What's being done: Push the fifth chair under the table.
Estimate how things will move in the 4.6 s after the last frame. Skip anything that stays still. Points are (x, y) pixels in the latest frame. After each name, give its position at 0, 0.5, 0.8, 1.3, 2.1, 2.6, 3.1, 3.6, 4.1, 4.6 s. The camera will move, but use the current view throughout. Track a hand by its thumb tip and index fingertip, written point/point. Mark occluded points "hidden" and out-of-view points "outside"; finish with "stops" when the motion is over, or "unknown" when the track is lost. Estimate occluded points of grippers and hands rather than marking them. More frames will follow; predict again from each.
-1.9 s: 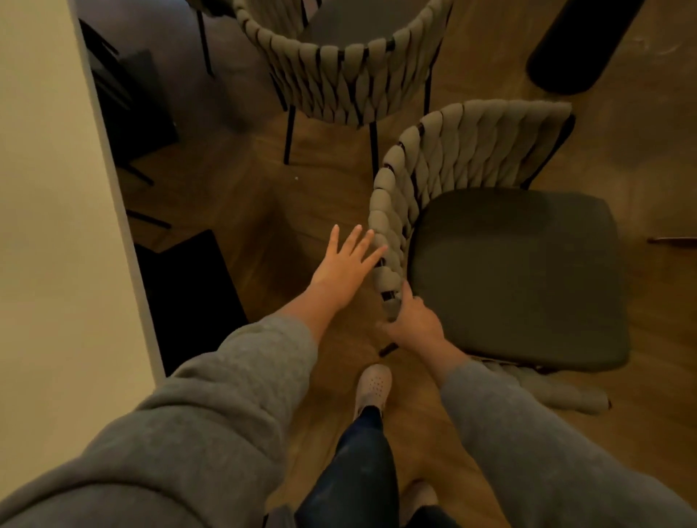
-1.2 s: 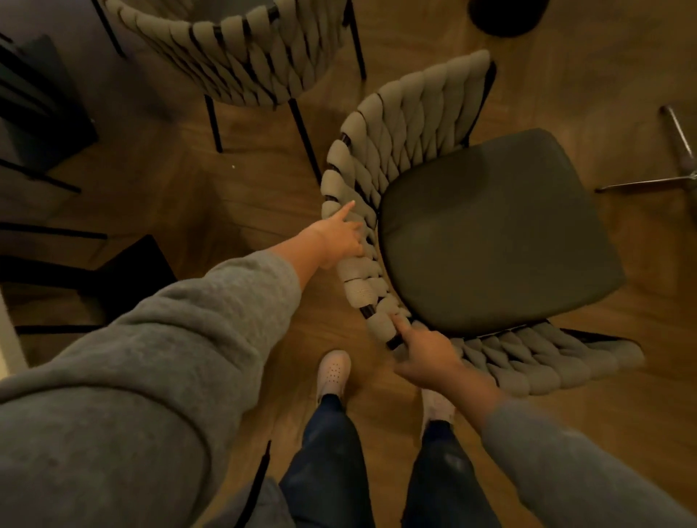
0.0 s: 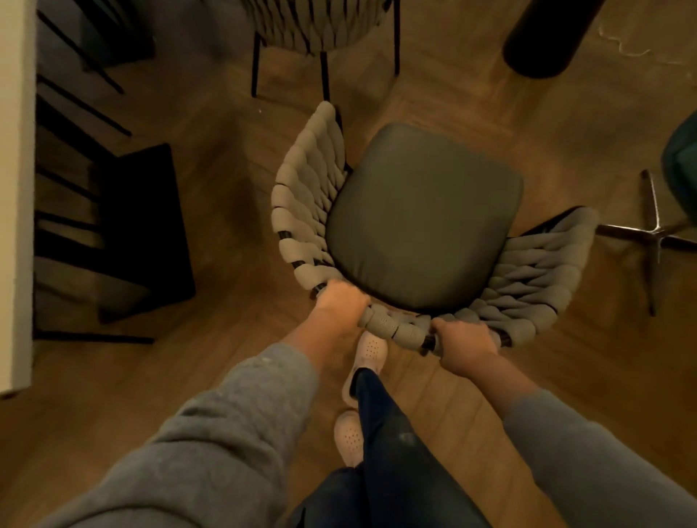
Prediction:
woven-back chair with grey seat: (414, 240) (372, 275) (354, 232) (299, 200) (317, 223) (274, 218) (242, 224) (222, 219) (207, 225) (187, 221)
left hand: (356, 314)/(362, 300) (305, 385)/(314, 365) (309, 333)/(315, 322) (308, 260)/(312, 243) (385, 276)/(374, 270) (359, 226)/(345, 221) (304, 224)/(290, 218) (275, 213)/(268, 211) (267, 219)/(260, 215) (232, 210)/(230, 212)
right hand: (440, 348)/(433, 331) (422, 388)/(403, 371) (427, 300)/(405, 293) (385, 193)/(367, 198) (426, 183)/(403, 197) (361, 131)/(350, 151) (304, 115)/(298, 135) (272, 102)/(272, 118) (253, 104)/(253, 120) (222, 105)/(219, 125)

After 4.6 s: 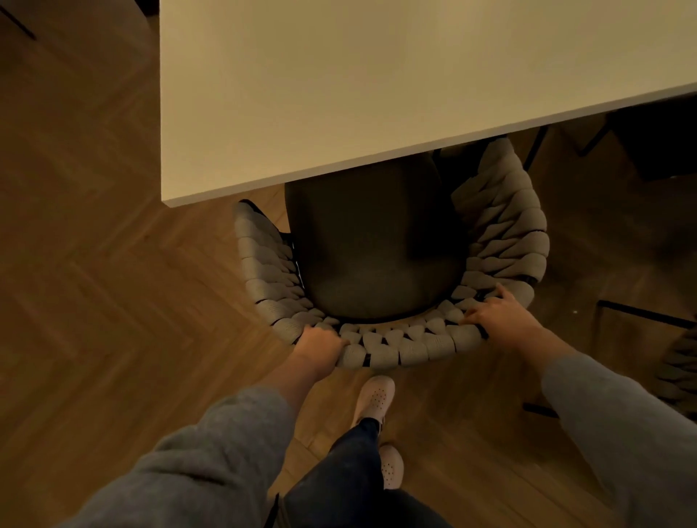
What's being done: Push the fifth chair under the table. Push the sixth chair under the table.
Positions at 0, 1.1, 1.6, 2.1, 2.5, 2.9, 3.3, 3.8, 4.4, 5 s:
woven-back chair with grey seat: (387, 261) (388, 253) (428, 246) stops
woven-back chair with grey seat: (680, 370) (680, 370) (680, 370) outside outside outside outside outside (641, 418) (660, 362)
left hand: (332, 349)/(340, 341) (342, 357)/(353, 327) (618, 290)/(601, 269) outside outside outside outside outside (632, 501)/(643, 484) outside/(696, 451)
right hand: (480, 332)/(457, 323) (484, 306)/(458, 272) (677, 355)/outside outside outside outside outside outside outside outside

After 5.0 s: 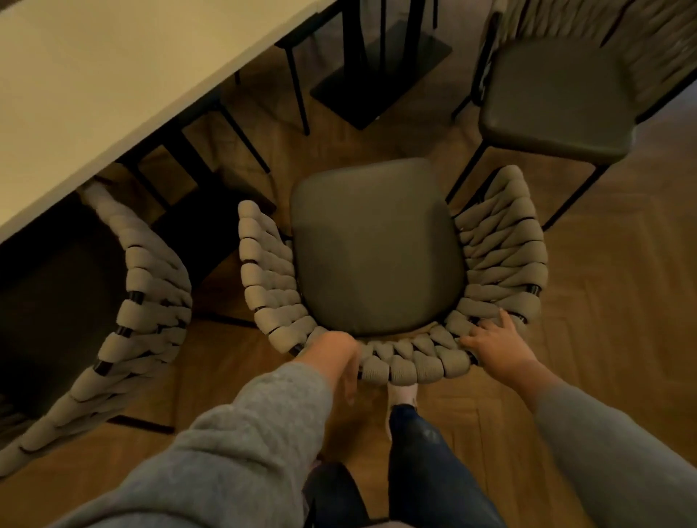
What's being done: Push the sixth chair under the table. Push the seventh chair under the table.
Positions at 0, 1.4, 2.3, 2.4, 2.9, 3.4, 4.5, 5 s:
woven-back chair with grey seat: (387, 274) (350, 172) (317, 155) (306, 153) (263, 143) (256, 142) (306, 14) hidden
left hand: (353, 393)/(348, 355) (355, 271)/(351, 262) (320, 251)/(323, 239) (308, 251)/(310, 240) (271, 230)/(267, 217) (256, 227)/(260, 218) (438, 28)/(441, 22) outside
right hand: (479, 350)/(460, 340) (445, 203)/(431, 210) (406, 178)/(394, 186) (395, 178)/(385, 185) (346, 153)/(337, 162) (340, 154)/(330, 160) (507, 38)/(532, 23) outside

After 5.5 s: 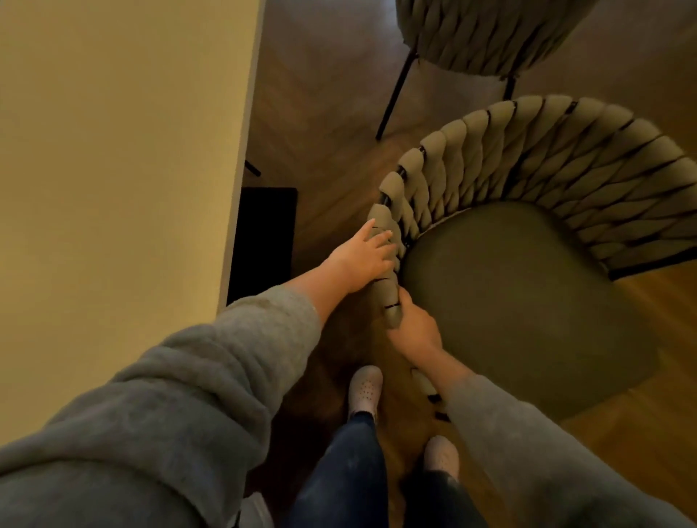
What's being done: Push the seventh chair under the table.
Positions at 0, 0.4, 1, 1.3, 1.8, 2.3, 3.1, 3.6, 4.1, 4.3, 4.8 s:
woven-back chair with grey seat: (517, 261) (565, 267) (657, 249) (676, 247) (671, 264) (635, 279) (554, 315) (588, 286) (599, 262) (608, 258) (583, 298)
left hand: (363, 269)/(394, 258) (433, 261)/(457, 266) (603, 288)/(610, 288) (644, 318)/(678, 300) (619, 153)/(636, 167) (577, 180)/(583, 186) (458, 308)/(479, 306) (534, 289)/(551, 295) (566, 272)/(581, 273) (576, 281)/(587, 281) (595, 413)/(603, 394)
right hand: (383, 322)/(396, 285) (478, 357)/(473, 313) outside/(676, 359) outside (582, 214)/(625, 208) (564, 247)/(582, 235) (518, 409)/(521, 366) (642, 394)/(622, 354) outside/(676, 361) outside/(690, 370) outside

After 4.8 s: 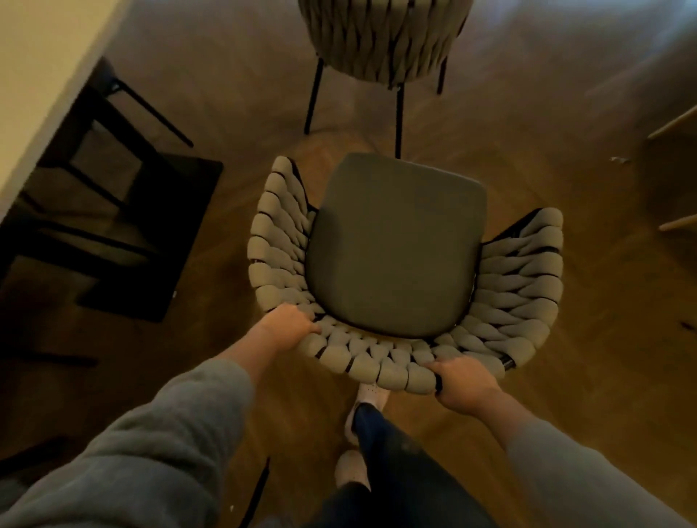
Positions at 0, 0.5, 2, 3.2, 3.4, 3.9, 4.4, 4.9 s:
woven-back chair with grey seat: (394, 272) (352, 322) (350, 364) (202, 325) (195, 321) (165, 307) (146, 298) (155, 297)
left hand: (299, 329)/(322, 321) (292, 469)/(307, 444) outside/(383, 518) (205, 448)/(207, 421) (189, 442)/(191, 415) (181, 406)/(177, 380) (140, 378)/(140, 356) (126, 371)/(132, 349)
right hand: (435, 382)/(421, 373) (448, 422)/(432, 415) (497, 427)/(480, 426) (278, 311)/(277, 316) (265, 307)/(266, 313) (222, 269)/(225, 277) (190, 252)/(191, 260) (183, 249)/(180, 258)

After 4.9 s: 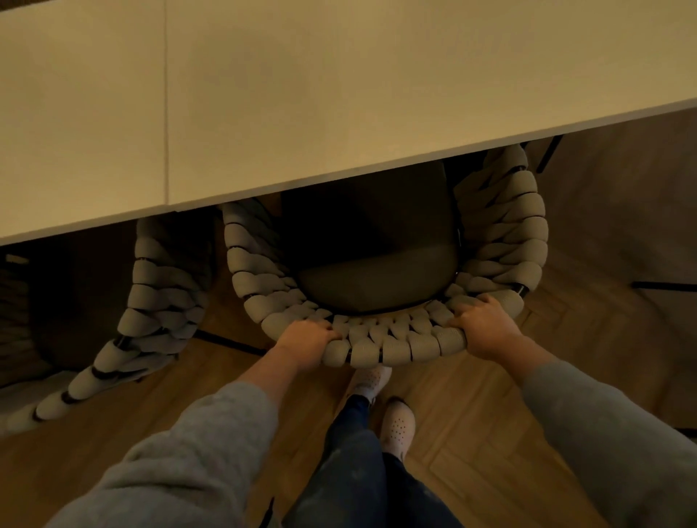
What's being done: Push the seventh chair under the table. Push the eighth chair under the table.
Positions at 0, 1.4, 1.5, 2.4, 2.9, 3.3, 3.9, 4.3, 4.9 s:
woven-back chair with grey seat: (381, 267) (432, 186) stops
woven-back chair with green seat: (672, 286) (672, 286) (672, 286) outside outside outside outside outside outside
left hand: (321, 348)/(340, 331) outside outside outside outside outside outside outside outside
right hand: (457, 334)/(442, 326) outside outside outside outside outside outside outside outside

